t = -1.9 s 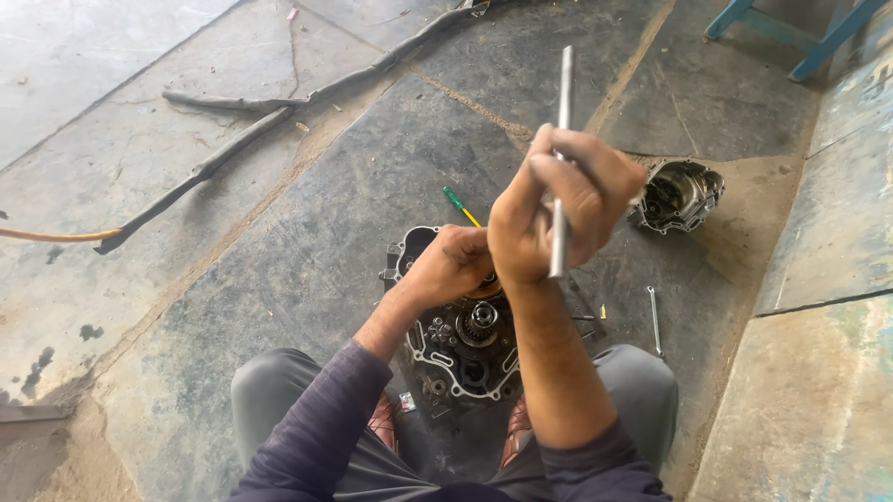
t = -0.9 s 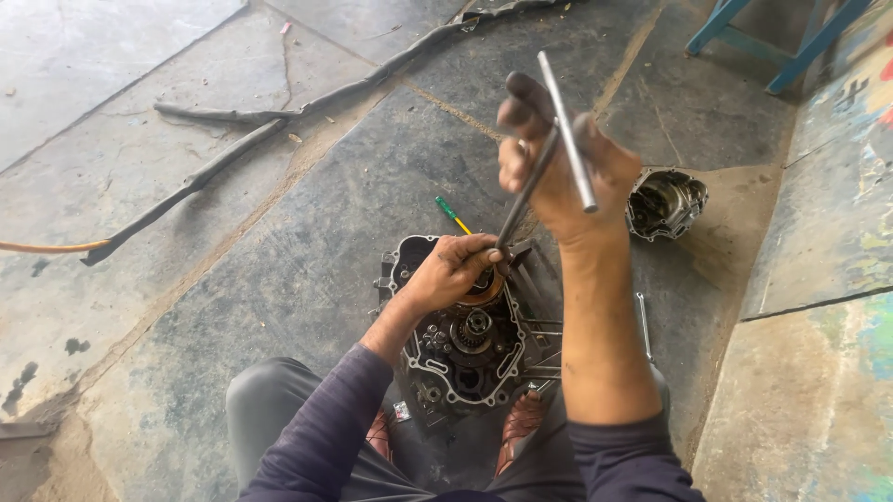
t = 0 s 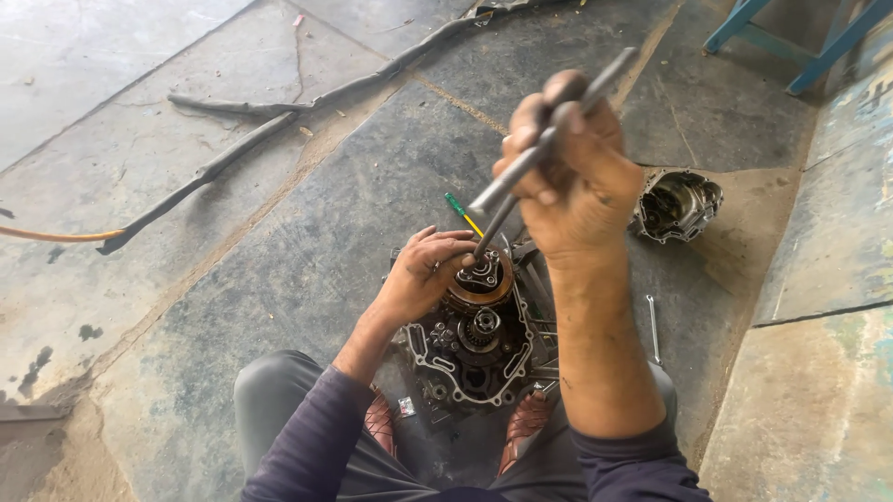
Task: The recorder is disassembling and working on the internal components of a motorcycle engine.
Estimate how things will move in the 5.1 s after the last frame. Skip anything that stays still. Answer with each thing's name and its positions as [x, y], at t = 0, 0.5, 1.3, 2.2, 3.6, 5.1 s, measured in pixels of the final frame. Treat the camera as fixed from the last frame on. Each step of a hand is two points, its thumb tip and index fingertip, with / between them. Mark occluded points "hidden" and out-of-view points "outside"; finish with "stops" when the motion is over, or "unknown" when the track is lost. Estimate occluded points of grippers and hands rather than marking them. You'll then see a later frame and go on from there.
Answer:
metal T-handle socket wrench: [519, 188] [510, 184] [498, 166] [477, 172] [488, 169] [538, 159]
left hand: [473, 263]/[482, 250] [473, 266]/[469, 250] [486, 228]/[475, 201] [486, 230]/[473, 205] [477, 229]/[482, 220] [508, 227]/[509, 216]
right hand: [577, 116]/[560, 128] [549, 130]/[507, 141] [474, 180]/[480, 161] [470, 198]/[470, 176] [497, 116]/[506, 127] [527, 172]/[507, 151]

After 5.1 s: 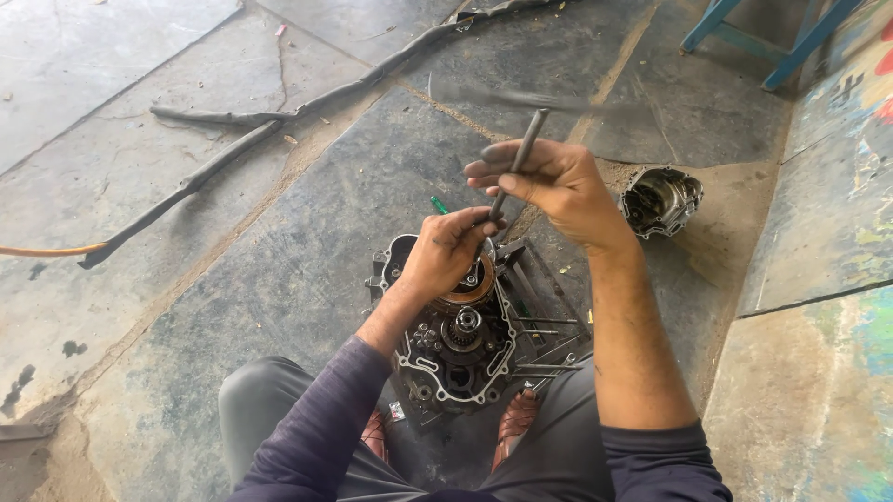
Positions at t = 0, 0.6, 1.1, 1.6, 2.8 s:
left hand: [496, 227]/[496, 216] [500, 217]/[492, 188] [508, 220]/[490, 179] [507, 226]/[492, 204] [496, 289]/[479, 245]
right hand: [509, 171]/[489, 151] [491, 175]/[490, 154] [486, 175]/[489, 156] [490, 170]/[497, 152] [553, 96]/[542, 109]

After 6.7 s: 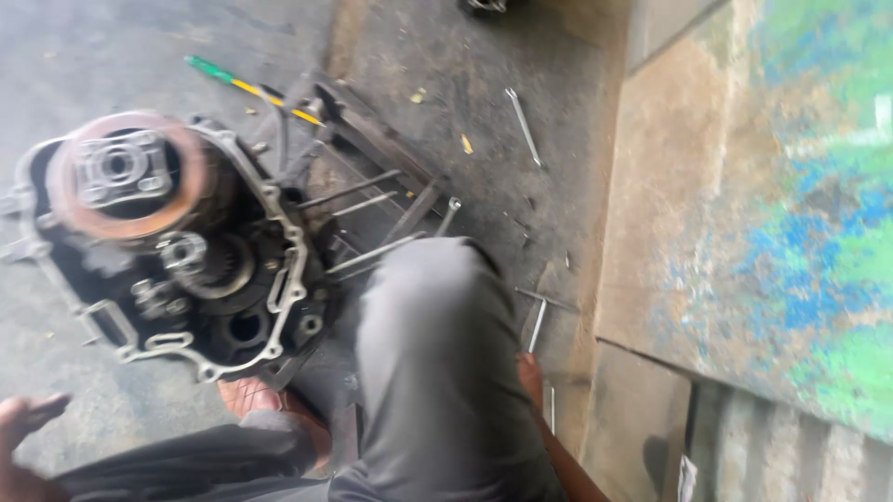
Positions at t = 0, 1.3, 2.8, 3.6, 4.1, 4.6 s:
left hand: [56, 455]/[41, 405] outside outside outside outside outside
right hand: [515, 363]/[518, 367] [30, 112]/outside outside outside outside outside

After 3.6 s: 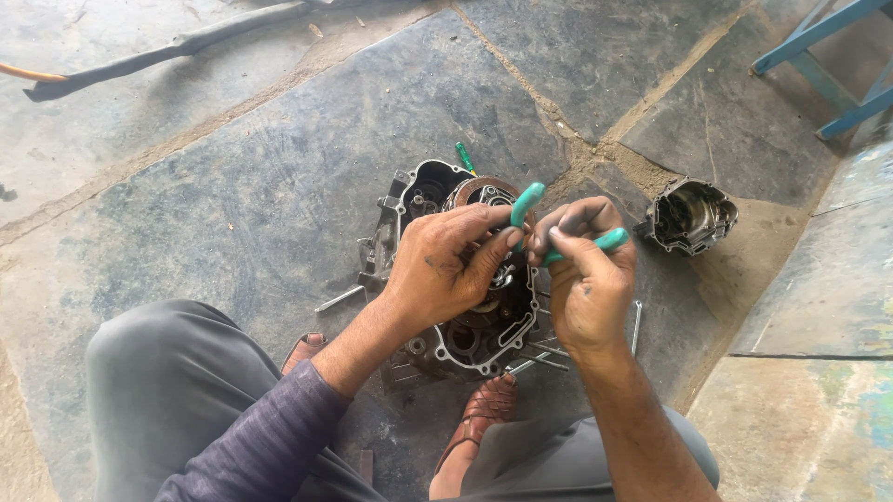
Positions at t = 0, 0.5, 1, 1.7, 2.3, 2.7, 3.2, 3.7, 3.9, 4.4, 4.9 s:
green-handled pliers: [536, 238] [535, 240] [527, 240] [534, 248] [538, 253] [537, 246] [522, 244] [537, 246] [552, 245] [534, 264] [551, 236]
left hand: [516, 239]/[519, 214] [515, 238]/[517, 213] [510, 237]/[519, 210] [497, 283]/[536, 223] [530, 272]/[536, 259] [520, 285]/[538, 224] [539, 263]/[556, 241] [536, 284]/[547, 229] [543, 294]/[561, 211] [546, 290]/[560, 266] [545, 280]/[552, 199]
right hand: [564, 235]/[568, 223] [567, 232]/[570, 221] [543, 247]/[556, 185] [472, 267]/[545, 192] [534, 234]/[549, 185] [512, 248]/[522, 189] [525, 221]/[545, 185] [528, 266]/[519, 194] [503, 207]/[542, 178] [563, 269]/[544, 199] [502, 221]/[543, 173]

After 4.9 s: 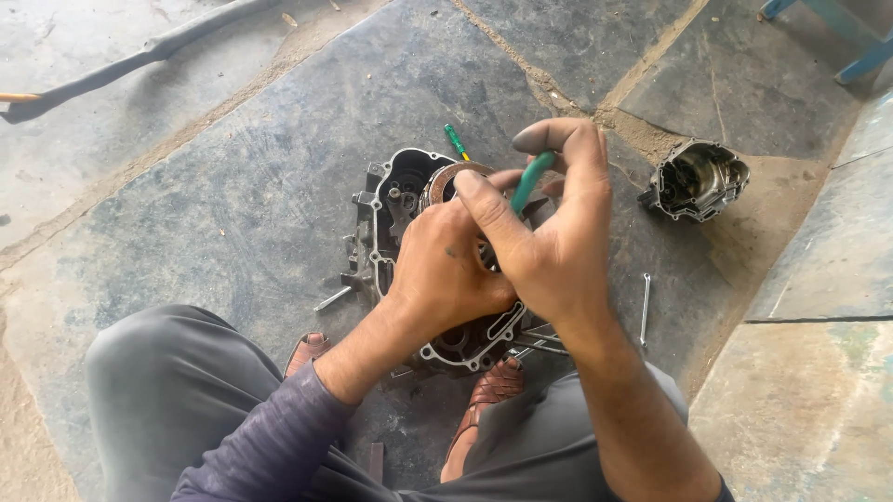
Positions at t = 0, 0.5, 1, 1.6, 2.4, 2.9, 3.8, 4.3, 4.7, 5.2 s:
green-handled pliers: [516, 216] [501, 244] [514, 229] [502, 239] [498, 228] [507, 236] [496, 240] [503, 236] [502, 241] [511, 233]
left hand: [519, 262]/[519, 176] [531, 267]/[531, 239] [519, 265]/[505, 201] [503, 262]/[515, 233] [501, 242]/[514, 220] [495, 275]/[514, 208] [516, 269]/[511, 228] [489, 269]/[498, 236] [516, 257]/[518, 251] [495, 277]/[499, 237]
right hand: [455, 206]/[497, 151] [524, 246]/[495, 173] [497, 194]/[512, 143] [534, 250]/[492, 173] [472, 199]/[501, 163] [474, 188]/[510, 168] [547, 272]/[477, 185] [469, 183]/[533, 164] [523, 242]/[504, 158] [475, 188]/[515, 179]

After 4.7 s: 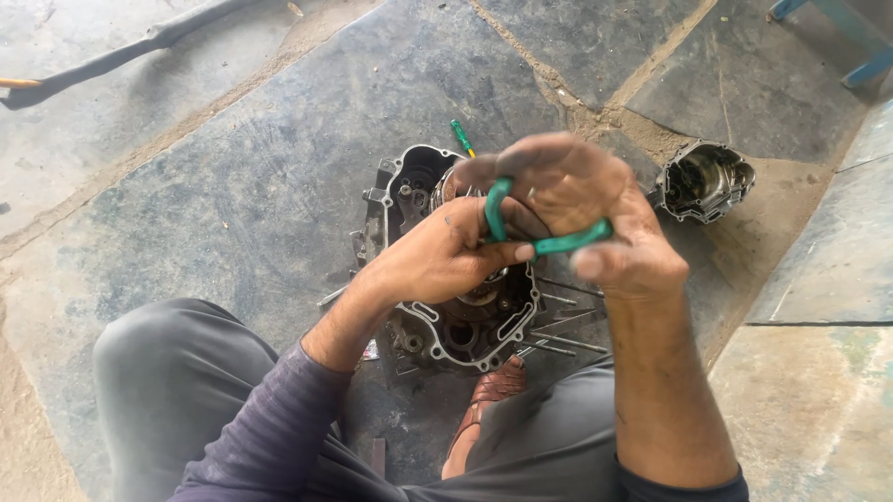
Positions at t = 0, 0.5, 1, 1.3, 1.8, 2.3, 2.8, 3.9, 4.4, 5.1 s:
green-handled pliers: [519, 237] [528, 229] [522, 234] [517, 224] [525, 237] [521, 227] [526, 229] [535, 240] [536, 234] [521, 215]
left hand: [531, 254]/[532, 248] [508, 273]/[514, 233] [516, 250]/[515, 232] [509, 260]/[520, 180] [513, 264]/[531, 236] [506, 253]/[519, 205] [520, 261]/[515, 247] [504, 275]/[545, 229] [529, 280]/[537, 208] [535, 229]/[509, 228]
right hand: [546, 239]/[528, 151] [493, 182]/[535, 173] [573, 233]/[537, 159] [492, 234]/[499, 177] [538, 175]/[573, 123] [506, 231]/[512, 182] [516, 186]/[553, 144] [483, 205]/[541, 164] [542, 228]/[538, 152] [553, 178]/[543, 127]

